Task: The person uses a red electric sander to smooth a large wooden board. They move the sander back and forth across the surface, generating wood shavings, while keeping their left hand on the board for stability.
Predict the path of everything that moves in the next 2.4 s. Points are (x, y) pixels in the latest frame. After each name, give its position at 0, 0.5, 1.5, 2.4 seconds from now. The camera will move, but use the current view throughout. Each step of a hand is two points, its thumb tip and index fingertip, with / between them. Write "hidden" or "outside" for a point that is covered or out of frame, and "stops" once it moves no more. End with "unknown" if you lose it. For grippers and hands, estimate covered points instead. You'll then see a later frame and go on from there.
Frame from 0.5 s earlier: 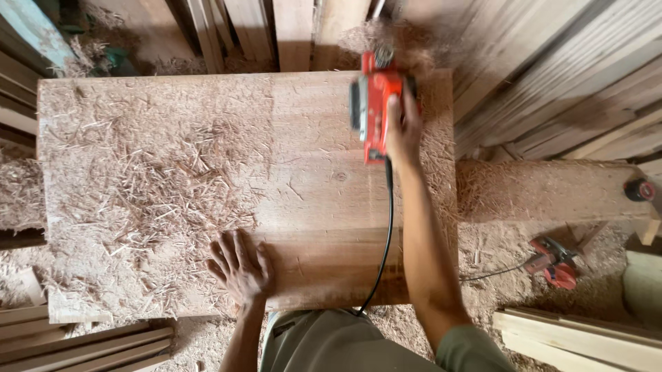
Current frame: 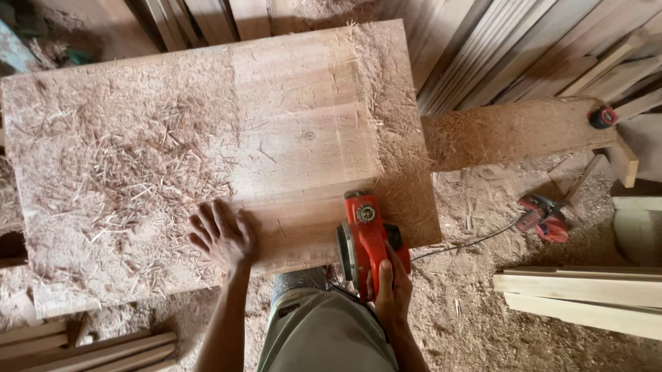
red electric planer-style sander: (370, 246) (351, 156) (344, 123) (356, 174)
left hand: (240, 213)/(211, 200) (240, 211)/(210, 198) (242, 218)/(212, 205) (232, 231)/(204, 216)
right hand: (388, 258)/(382, 239) (364, 148)/(355, 135) (354, 125)/(349, 107) (369, 167)/(356, 157)

